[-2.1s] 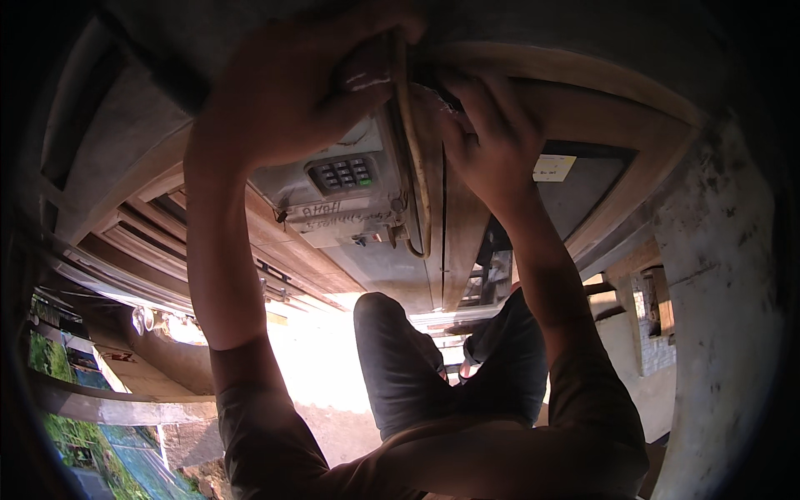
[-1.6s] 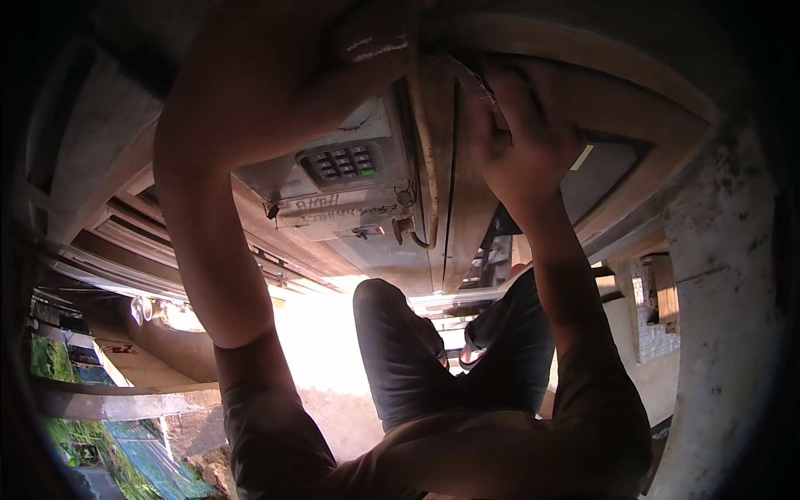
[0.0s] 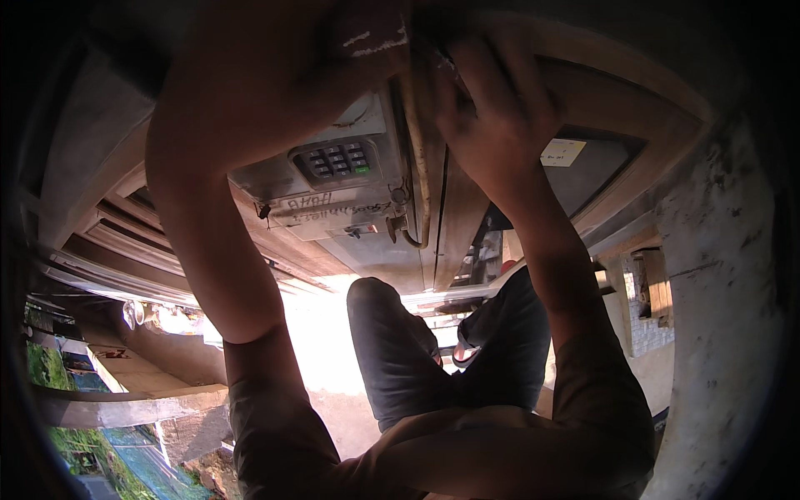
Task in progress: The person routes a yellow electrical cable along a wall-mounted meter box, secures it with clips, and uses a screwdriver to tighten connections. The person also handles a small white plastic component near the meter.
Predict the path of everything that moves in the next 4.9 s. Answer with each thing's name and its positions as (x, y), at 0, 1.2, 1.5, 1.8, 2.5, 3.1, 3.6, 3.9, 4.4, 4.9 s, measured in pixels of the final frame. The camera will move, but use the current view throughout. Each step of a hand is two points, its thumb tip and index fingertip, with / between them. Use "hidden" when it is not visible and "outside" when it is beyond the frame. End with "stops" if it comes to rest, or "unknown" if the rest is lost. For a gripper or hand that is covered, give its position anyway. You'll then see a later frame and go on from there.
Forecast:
folded reddish sandpaper piece: (371, 30) (374, 38) (380, 30) (370, 31) (363, 34) (358, 29) (319, 32) (314, 34) (320, 34) (330, 38)
folded dark reddish sandpaper piece: (448, 65) (437, 42) (453, 32) (501, 36) (481, 35) (492, 36) (512, 36) (612, 60) (558, 44) (578, 49)
left hand: (395, 52)/outside (417, 56)/outside (389, 42)/outside (428, 43)/outside (406, 41)/outside (420, 39)/outside (341, 21)/outside (323, 33)/outside (333, 39)/outside (327, 39)/outside
right hand: (456, 72)/(450, 49) (493, 58)/(459, 26) (500, 41)/(502, 36) (517, 40)/(528, 41) (509, 43)/(519, 50) (532, 45)/(541, 42) (548, 47)/(561, 54) (623, 73)/(634, 70) (591, 61)/(606, 55) (594, 59)/(602, 52)

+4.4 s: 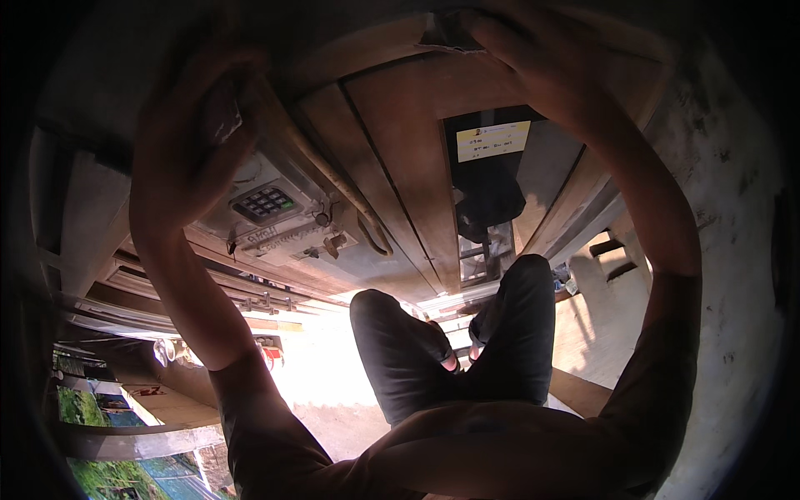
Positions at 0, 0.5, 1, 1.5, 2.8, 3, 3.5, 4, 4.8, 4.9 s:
folded reddish sandpaper piece: (222, 112) (235, 109) (238, 111) (244, 101) (243, 102) (256, 96) (231, 105) (237, 103) (222, 108) (223, 108)
folded dark reddish sandpaper piece: (450, 31) (479, 28) (423, 40) (361, 61) (477, 34) (517, 52) (430, 40) (363, 94) (341, 106) (329, 112)
yellow electrical cable: (319, 162) (315, 156) (315, 157) (311, 165) (315, 162) (321, 166) (323, 164) (312, 164) (302, 144) (302, 148)
left hand: (237, 110)/(257, 52) (236, 108)/(257, 55) (243, 115)/(261, 56) (270, 109)/(273, 51) (249, 111)/(257, 56) (256, 106)/(267, 50) (240, 104)/(252, 45) (259, 110)/(267, 53) (248, 105)/(262, 51) (257, 109)/(259, 58)
right hand: (495, 35)/(501, 22) (502, 31)/(501, 21) (454, 50)/(431, 25) (390, 59)/(376, 49) (492, 56)/(473, 31) (519, 73)/(501, 43) (475, 62)/(470, 43) (354, 114)/(338, 66) (328, 104)/(309, 66) (328, 105)/(302, 75)

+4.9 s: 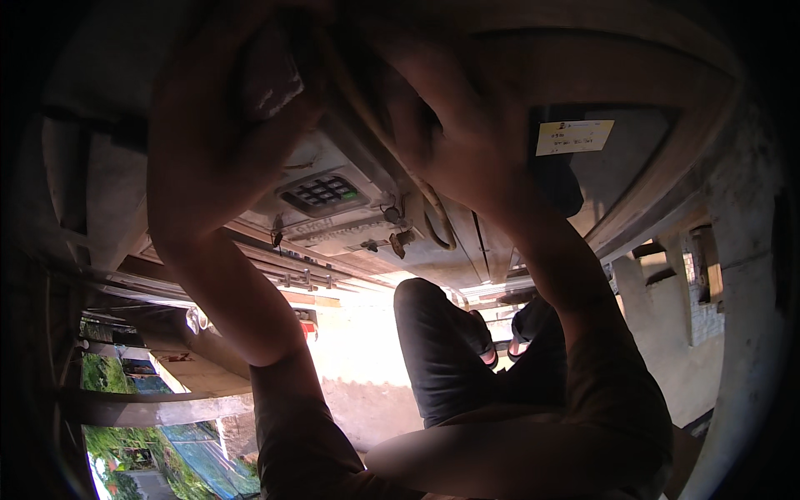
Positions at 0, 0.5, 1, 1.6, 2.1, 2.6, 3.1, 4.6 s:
folded reddish sandpaper piece: (272, 75) (303, 70) (301, 68) (322, 62) (321, 63) (328, 60) (314, 65) (315, 65)
folded dark reddish sandpaper piece: (406, 87) hidden hidden (440, 50) (397, 58) (449, 49) (437, 43) (449, 209)
yellow electrical cable: (379, 130) (381, 151) (384, 153) (376, 160) (380, 158) (370, 165) (383, 164) (370, 158)
left hand: (319, 78)/(321, 15) (327, 63)/(327, 10) (322, 77)/(322, 15) (339, 67)/(336, 5) (334, 67)/(333, 3) (353, 59)/outside (340, 71)/(342, 2) (356, 86)/outside
right hand: (403, 79)/(377, 41) (425, 94)/(390, 76) (431, 86)/(396, 59) (481, 73)/(437, 44) (445, 54)/(426, 44) (473, 50)/(468, 47) (510, 64)/(473, 39) (492, 196)/(476, 197)

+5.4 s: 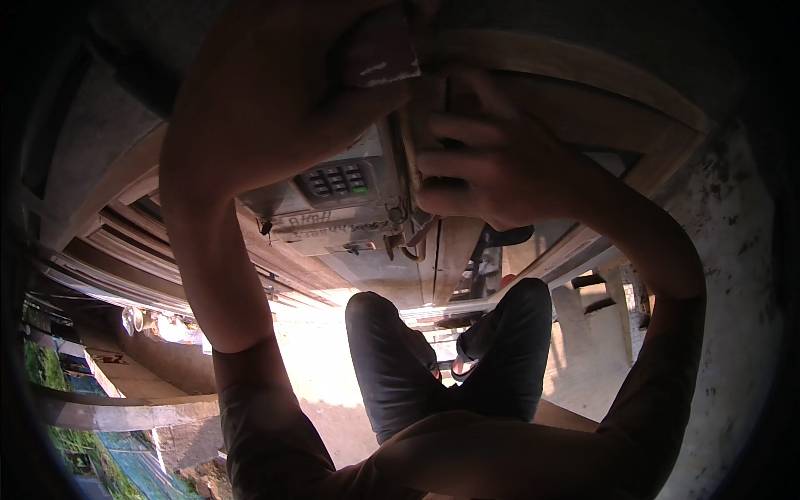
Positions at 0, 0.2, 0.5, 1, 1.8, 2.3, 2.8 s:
folded reddish sandpaper piece: (380, 52) (382, 53) (384, 55) (359, 61) (357, 57) (374, 59) (381, 61)
folded dark reddish sandpaper piece: (428, 222) (428, 222) (484, 139) (416, 86) (411, 83) (414, 89) (424, 94)
yellow electrical cable: (408, 150) (411, 148) (415, 156) (418, 132) (420, 144) (424, 147) (423, 151)
left hand: (417, 84)/(431, 10) (408, 85)/(423, 12) (422, 91)/(432, 15) (389, 78)/(406, 12) (370, 61)/outside (415, 78)/(428, 15) (414, 80)/(433, 16)
right hand: (460, 199)/(438, 195) (462, 198)/(441, 194) (505, 150)/(488, 131) (451, 86)/(459, 78) (457, 94)/(454, 84) (445, 109)/(429, 91) (455, 103)/(448, 86)

